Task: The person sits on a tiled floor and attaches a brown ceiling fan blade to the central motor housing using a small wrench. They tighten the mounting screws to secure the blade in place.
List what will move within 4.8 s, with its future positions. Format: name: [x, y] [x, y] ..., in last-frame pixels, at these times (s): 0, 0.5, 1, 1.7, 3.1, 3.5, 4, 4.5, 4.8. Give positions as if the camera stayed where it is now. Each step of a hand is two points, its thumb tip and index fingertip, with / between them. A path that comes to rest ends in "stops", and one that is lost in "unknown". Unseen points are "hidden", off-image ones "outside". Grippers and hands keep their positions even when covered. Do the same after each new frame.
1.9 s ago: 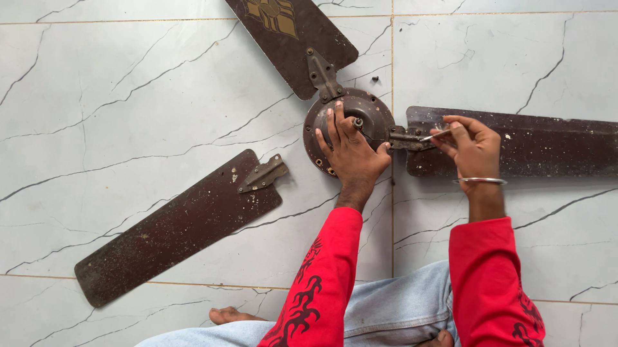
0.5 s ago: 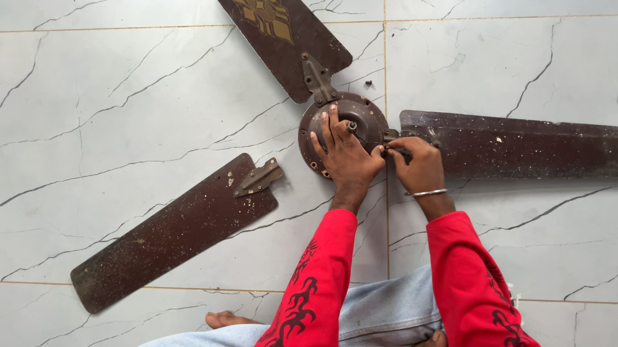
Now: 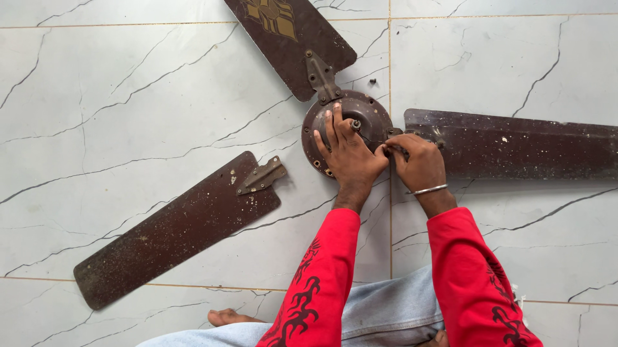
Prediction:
small metal wrench: hidden hidden hidden hidden hidden hidden [414, 140] [411, 129] [403, 130]
right hand: [391, 146]/[389, 141] [391, 147]/[389, 141] [393, 148]/[390, 141] [396, 146]/[401, 129] [395, 148]/[392, 141] [391, 148]/[390, 140] [422, 129]/[411, 122] [412, 128]/[414, 114] [408, 130]/[412, 119]

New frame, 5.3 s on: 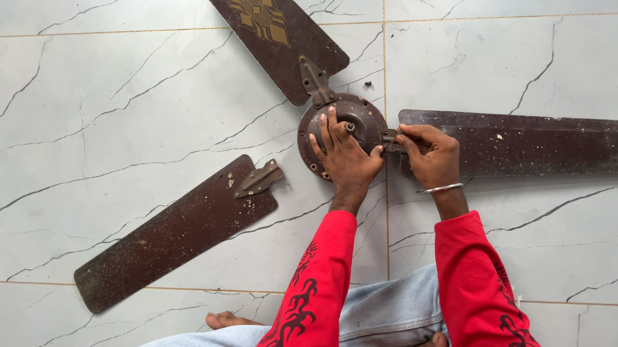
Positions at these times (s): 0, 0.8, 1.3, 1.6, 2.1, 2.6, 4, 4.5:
small metal wrench: [394, 138] [388, 141] [388, 143] [389, 144] [412, 140] hidden hidden hidden
right hand: [399, 137]/[401, 126] [390, 141]/[393, 130] [391, 145]/[395, 138] [395, 143]/[396, 137] [417, 138]/[405, 132] [397, 159]/[397, 154] [395, 146]/[396, 139] [392, 148]/[386, 142]

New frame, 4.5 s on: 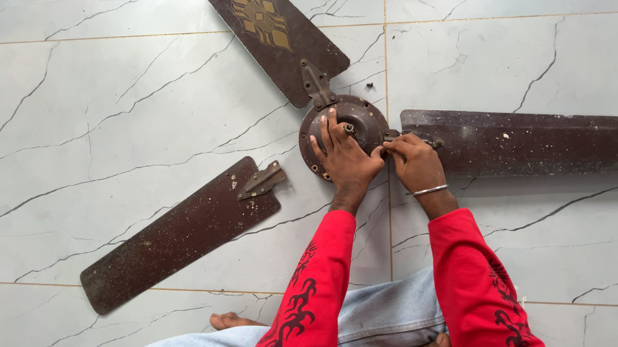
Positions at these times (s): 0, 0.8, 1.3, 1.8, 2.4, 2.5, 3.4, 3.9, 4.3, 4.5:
small metal wrench: hidden hidden hidden hidden [423, 154] [421, 151] [401, 137] [397, 140] stops
right hand: [392, 148]/[387, 143] [390, 149]/[386, 141] [387, 149]/[387, 142] [388, 150]/[385, 141] [421, 137]/[420, 124] [420, 135]/[424, 122] [408, 136]/[413, 124] [404, 139]/[409, 127] stops

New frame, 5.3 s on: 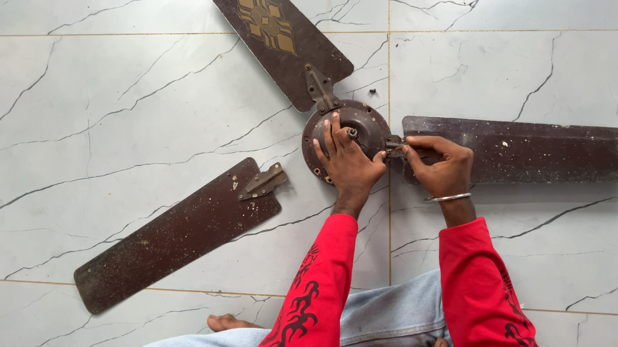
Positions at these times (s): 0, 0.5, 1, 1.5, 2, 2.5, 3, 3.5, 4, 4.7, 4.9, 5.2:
small metal wrench: [396, 149] [393, 149] [392, 150] [393, 151] [420, 135] hidden hidden hidden hidden hidden hidden hidden
right hand: [406, 146]/[410, 136] [401, 144]/[407, 135] [396, 144]/[401, 136] [403, 144]/[402, 136] [427, 137]/[426, 125] [417, 160]/[418, 155] [429, 184]/[445, 176] [416, 193]/[421, 190] [400, 153]/[401, 146] [399, 152]/[398, 144] [398, 153]/[394, 147] [399, 153]/[393, 149]

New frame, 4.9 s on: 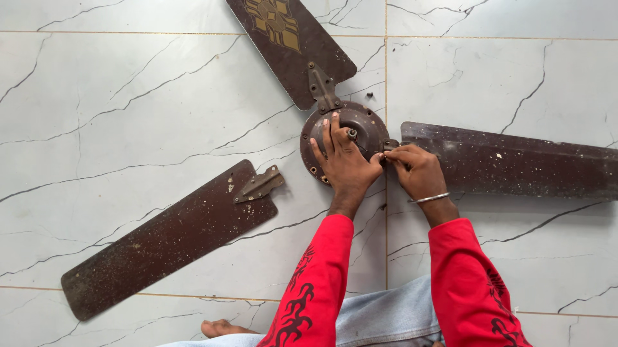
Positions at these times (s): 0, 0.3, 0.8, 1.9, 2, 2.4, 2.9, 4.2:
small metal wrench: hidden hidden hidden [422, 168] [419, 166] [401, 155] [400, 150] [393, 153]
right hand: [391, 157]/[388, 151] [392, 157]/[386, 152] [394, 161]/[390, 153] [424, 142]/[419, 137] [428, 146]/[427, 140] [421, 151]/[422, 139] [410, 149]/[415, 139] [401, 151]/[403, 140]

